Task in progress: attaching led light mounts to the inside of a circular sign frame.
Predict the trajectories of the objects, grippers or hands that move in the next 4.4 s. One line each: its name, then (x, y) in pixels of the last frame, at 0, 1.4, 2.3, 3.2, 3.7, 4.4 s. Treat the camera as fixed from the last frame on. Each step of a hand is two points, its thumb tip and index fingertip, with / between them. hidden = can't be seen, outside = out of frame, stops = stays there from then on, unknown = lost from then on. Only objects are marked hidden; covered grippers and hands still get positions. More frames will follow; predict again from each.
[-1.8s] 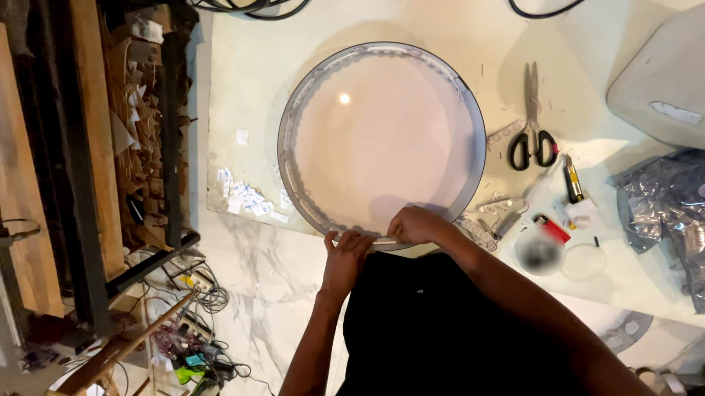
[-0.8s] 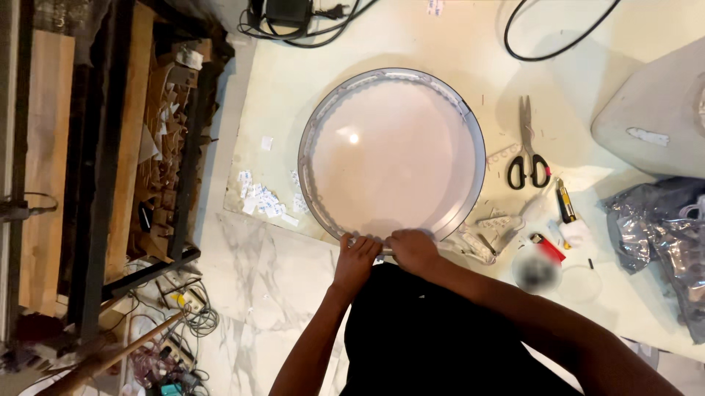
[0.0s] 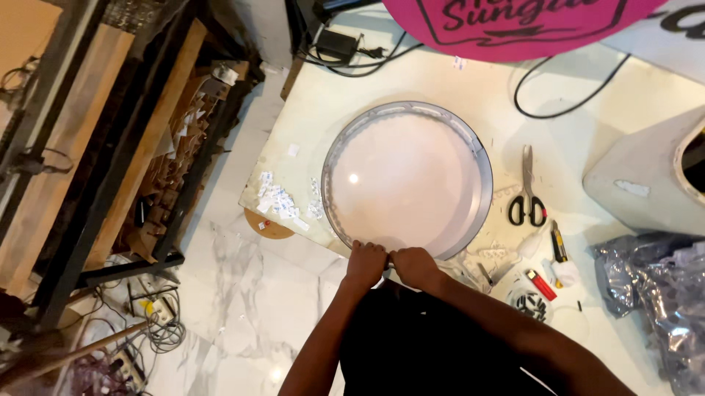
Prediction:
left hand: (378, 261)/(381, 260) (343, 244)/(342, 249) (385, 248)/(386, 241) (407, 249)/(406, 245) (401, 248)/(402, 247) (330, 232)/(333, 230)
right hand: (397, 265)/(397, 261) (415, 256)/(408, 250) (420, 250)/(418, 251) (413, 244)/(412, 253) (407, 246)/(406, 253) (409, 244)/(409, 247)

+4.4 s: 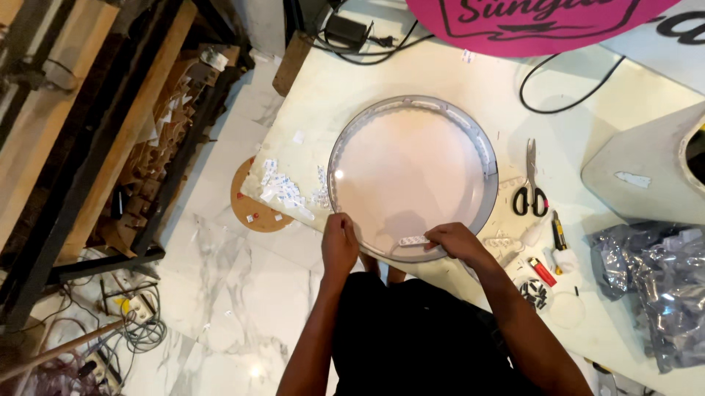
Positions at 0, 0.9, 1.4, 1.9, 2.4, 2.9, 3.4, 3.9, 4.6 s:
small adhesive backing paper: (343, 223) (366, 225) hidden hidden hidden hidden hidden hidden hidden
left hand: (348, 224)/(350, 222) (356, 219)/(361, 217) (309, 210)/(278, 194) (397, 248)/(402, 248) (393, 251)/(397, 252) (396, 254)/(398, 251) (399, 246)/(402, 245) (399, 248)/(402, 247) (397, 261)/(402, 248)

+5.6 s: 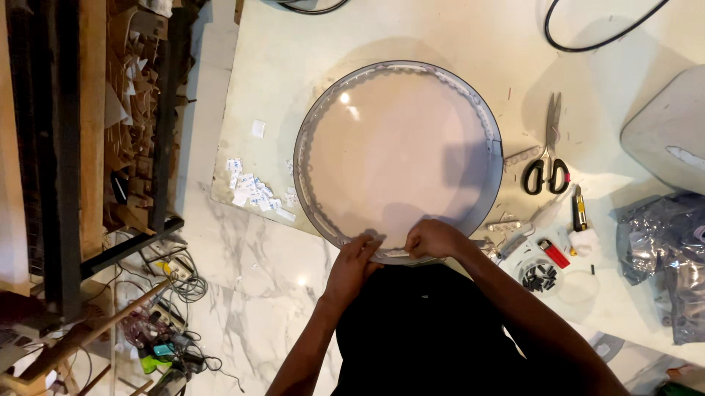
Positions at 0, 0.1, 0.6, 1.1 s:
left hand: (383, 265)/(380, 241) (381, 265)/(380, 254) (383, 265)/(380, 258) (386, 265)/(384, 241)

